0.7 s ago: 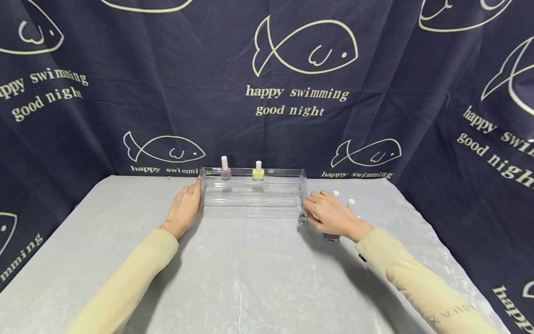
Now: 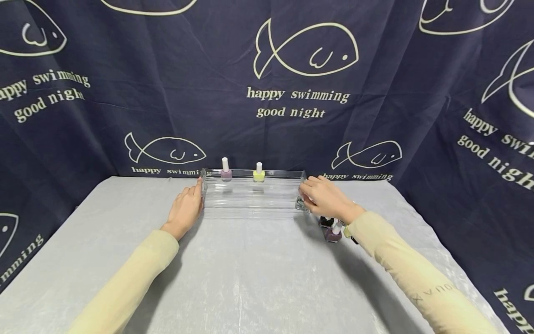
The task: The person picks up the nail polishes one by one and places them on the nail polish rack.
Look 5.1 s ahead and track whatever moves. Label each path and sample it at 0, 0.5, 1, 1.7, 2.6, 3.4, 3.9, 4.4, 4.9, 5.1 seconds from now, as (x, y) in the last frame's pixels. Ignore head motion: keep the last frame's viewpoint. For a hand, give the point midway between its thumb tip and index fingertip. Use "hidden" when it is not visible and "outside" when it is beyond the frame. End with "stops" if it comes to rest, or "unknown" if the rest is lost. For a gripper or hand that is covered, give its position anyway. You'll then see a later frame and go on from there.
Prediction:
silver glitter nail polish bottle: (300, 203) (298, 192) (295, 183) (290, 173) (286, 175) stops
right hand: (311, 199) (308, 187) (305, 177) (300, 167) (295, 170) (294, 173) (291, 171) (291, 166) (295, 166) (299, 168)

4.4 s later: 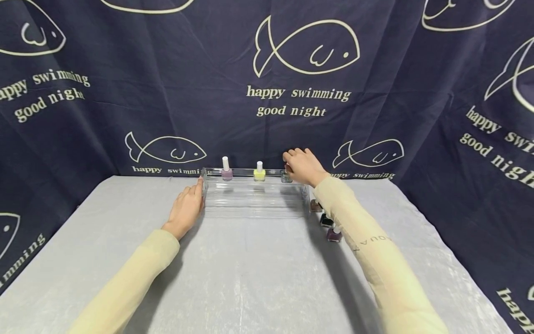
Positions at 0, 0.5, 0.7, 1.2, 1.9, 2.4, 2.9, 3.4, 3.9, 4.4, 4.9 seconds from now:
brown nail polish bottle: (315, 206) (315, 206) (315, 206) (315, 206) (315, 206) (315, 206) (315, 206) (315, 205) (315, 205) (316, 200) (316, 194)
right hand: (291, 165) (296, 165) (299, 167) (308, 174) (318, 185) (322, 192) (325, 198) (325, 200) (326, 201) (328, 196) (329, 187)

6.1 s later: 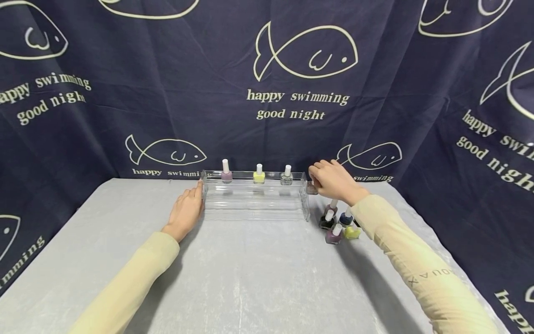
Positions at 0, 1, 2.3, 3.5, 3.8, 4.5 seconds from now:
brown nail polish bottle: (312, 187) (285, 193) (256, 197) (233, 191) (229, 190) (225, 190)
right hand: (323, 180) (294, 185) (263, 190) (238, 183) (234, 182) (230, 184)

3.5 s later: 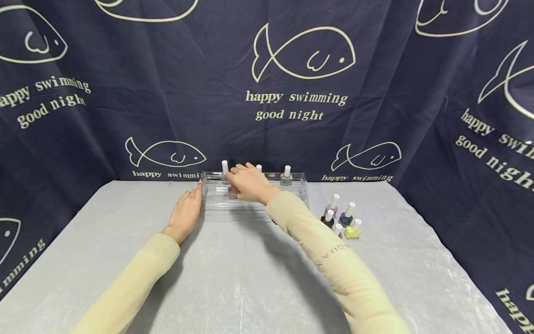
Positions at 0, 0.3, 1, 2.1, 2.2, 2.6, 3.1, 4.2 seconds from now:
right hand: (237, 184) (233, 183) (229, 185) (225, 187) (225, 187) (224, 187) (224, 184) (243, 187)

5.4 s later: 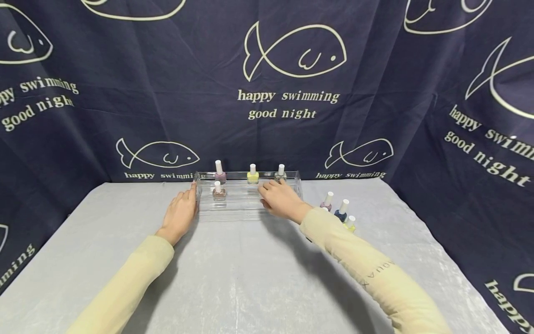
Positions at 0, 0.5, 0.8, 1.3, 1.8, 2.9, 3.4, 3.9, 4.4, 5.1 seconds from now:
black nail polish bottle: (319, 219) (319, 219) (319, 219) (319, 219) (319, 219) (319, 219) (316, 220) (316, 220) (317, 220) (311, 212)
right hand: (267, 198) (282, 199) (290, 200) (302, 199) (315, 203) (327, 212) (328, 213) (328, 213) (328, 213) (322, 205)

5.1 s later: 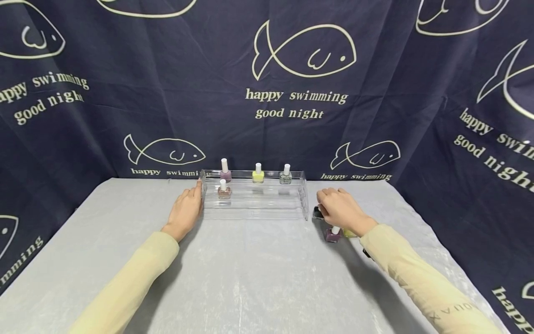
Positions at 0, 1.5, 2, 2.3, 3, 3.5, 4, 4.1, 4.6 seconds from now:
black nail polish bottle: (318, 212) (297, 202) (286, 197) (280, 194) (265, 190) (258, 188) stops
right hand: (328, 206) (305, 194) (294, 189) (288, 187) (273, 181) (265, 180) (263, 183) stops

